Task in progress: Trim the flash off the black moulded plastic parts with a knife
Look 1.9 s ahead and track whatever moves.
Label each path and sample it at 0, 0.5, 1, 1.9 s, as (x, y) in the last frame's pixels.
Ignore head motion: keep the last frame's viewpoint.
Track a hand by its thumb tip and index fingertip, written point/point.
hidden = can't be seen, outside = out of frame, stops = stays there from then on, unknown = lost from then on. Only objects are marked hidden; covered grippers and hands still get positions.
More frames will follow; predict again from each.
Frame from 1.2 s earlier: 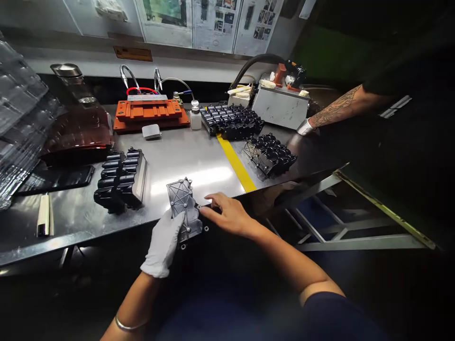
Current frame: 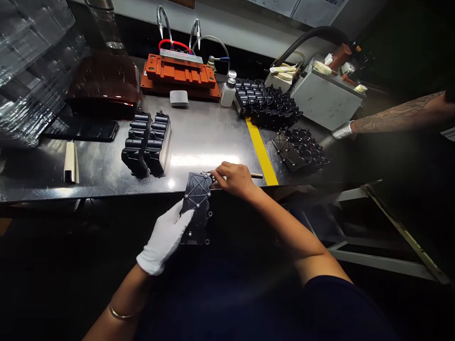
slim trimming knife: (237, 175) (237, 189) (238, 190) (237, 199)
right hand: (211, 172)/(216, 177) (215, 192)/(220, 196) (214, 191)/(220, 195) (216, 195)/(218, 200)

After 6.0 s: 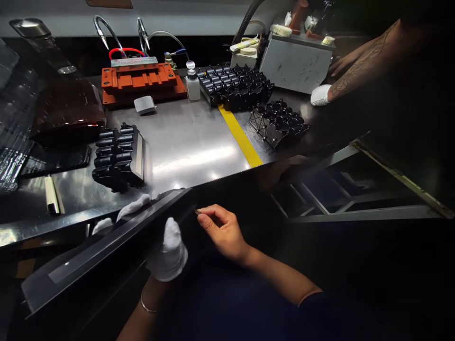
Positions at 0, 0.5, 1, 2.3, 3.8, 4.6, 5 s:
black moulded plastic part: (117, 243) (128, 209) (136, 207) (184, 246) (188, 236) (194, 230) (187, 229)
slim trimming knife: (206, 216) (224, 209) (224, 202) (230, 187) (222, 196) (238, 208) (231, 212)
left hand: (169, 216)/(170, 203) (165, 209)/(154, 199) (169, 210)/(164, 198) (187, 232)/(198, 225) (196, 228)/(194, 215) (199, 244)/(183, 219) (196, 239)/(182, 221)
right hand: (197, 218)/(193, 218) (216, 210)/(212, 208) (219, 202)/(212, 200) (221, 189)/(217, 188) (217, 198)/(214, 207) (212, 238)/(233, 222) (221, 224)/(226, 221)

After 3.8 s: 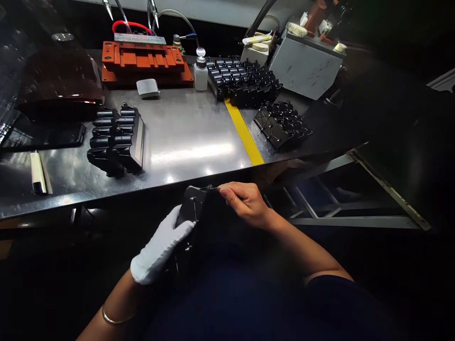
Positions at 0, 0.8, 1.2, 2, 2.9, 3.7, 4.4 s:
black moulded plastic part: (186, 227) (193, 223) (186, 220) (199, 241) (195, 231) (193, 222) (173, 208)
slim trimming knife: (226, 190) (241, 204) (234, 207) (243, 219) (232, 206) (220, 214) (215, 216)
left hand: (196, 220)/(193, 207) (196, 236)/(181, 210) (195, 232)/(180, 212) (185, 240)/(196, 233) (192, 230)/(195, 224) (195, 219)/(190, 198) (167, 210)/(173, 195)
right hand: (221, 192)/(216, 201) (213, 232)/(233, 217) (225, 217)/(227, 215) (227, 237)/(252, 230) (208, 246)/(227, 218) (209, 227)/(211, 217) (203, 218)/(205, 228)

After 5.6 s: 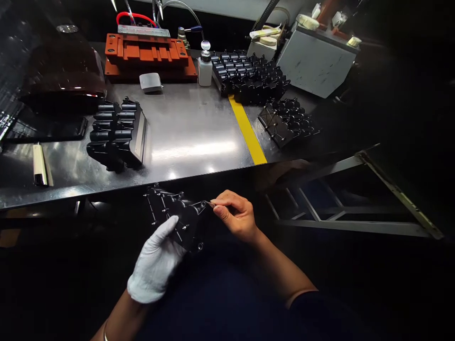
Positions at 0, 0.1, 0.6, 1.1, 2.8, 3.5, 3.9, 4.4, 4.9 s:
black moulded plastic part: (178, 216) (181, 216) (183, 228) (180, 228) (171, 215) (182, 234) (179, 231) (184, 232) (187, 234)
slim trimming knife: (223, 205) (223, 205) (218, 205) (232, 234) (223, 204) (230, 227) (226, 223) (235, 204) (238, 202)
left hand: (177, 219)/(184, 205) (179, 219)/(185, 206) (186, 234)/(186, 209) (190, 247)/(190, 207) (184, 228)/(182, 220) (188, 252)/(194, 242) (186, 242)/(191, 246) (183, 232)/(188, 219) (187, 233)/(189, 221)
right hand: (214, 208)/(211, 208) (213, 209)/(209, 210) (212, 207)/(209, 213) (216, 279)/(237, 250) (209, 207)/(205, 208) (215, 257)/(223, 239) (207, 253)/(224, 232) (212, 217)/(221, 216) (214, 218)/(223, 214)

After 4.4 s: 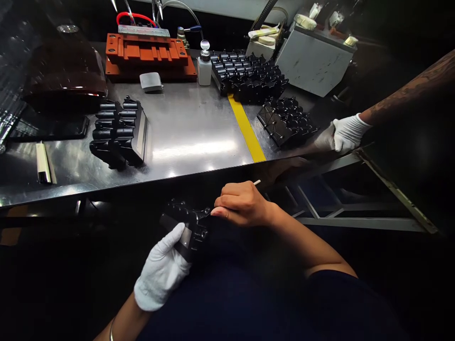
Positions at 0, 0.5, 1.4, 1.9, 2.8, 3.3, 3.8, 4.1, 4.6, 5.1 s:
black moulded plastic part: (185, 227) (188, 229) (176, 216) (176, 216) (179, 224) (178, 225) (171, 222) (146, 222) (139, 227) (158, 224)
slim trimming knife: (235, 199) (237, 197) (216, 199) (216, 208) (224, 215) (225, 214) (226, 208) (221, 221) (222, 220) (231, 200)
left hand: (184, 228)/(189, 215) (188, 228)/(190, 216) (181, 225)/(172, 214) (185, 226)/(176, 214) (183, 229)/(183, 220) (185, 230)/(183, 223) (181, 232)/(179, 216) (184, 230)/(175, 214) (188, 235)/(179, 231) (187, 237)/(180, 225)
right hand: (212, 212)/(221, 211) (215, 212)/(223, 210) (211, 200)/(201, 203) (205, 209)/(199, 213) (213, 218)/(207, 217) (213, 218)/(207, 220) (219, 205)/(212, 210) (208, 224)/(207, 233) (209, 219)/(207, 229) (221, 202)/(216, 193)

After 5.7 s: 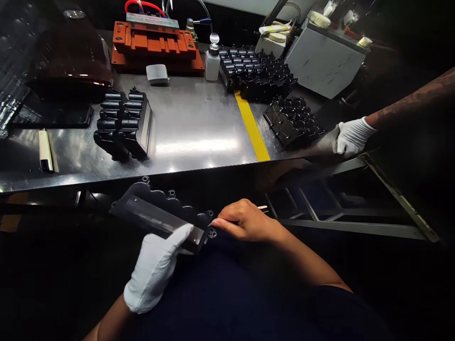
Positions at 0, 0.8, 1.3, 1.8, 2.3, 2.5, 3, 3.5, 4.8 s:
black moulded plastic part: (164, 217) (185, 220) (198, 223) (191, 225) (194, 243) (194, 243) (197, 245) (197, 244) (200, 246)
slim trimming knife: (240, 216) (244, 211) (242, 220) (226, 200) (225, 222) (224, 222) (224, 207) (221, 217) (231, 236)
left hand: (196, 225)/(193, 225) (200, 222)/(205, 219) (194, 212)/(205, 228) (183, 201)/(190, 201) (196, 215)/(198, 221) (196, 216)/(199, 224) (195, 219)/(197, 224) (194, 220)/(193, 227) (198, 224)/(198, 231)
right hand: (213, 227)/(222, 234) (220, 233)/(236, 232) (220, 254)/(207, 225) (219, 199)/(210, 205) (215, 226)/(200, 215) (216, 226)/(200, 216) (217, 209)/(207, 209) (212, 220)/(214, 232) (222, 246)/(230, 252)

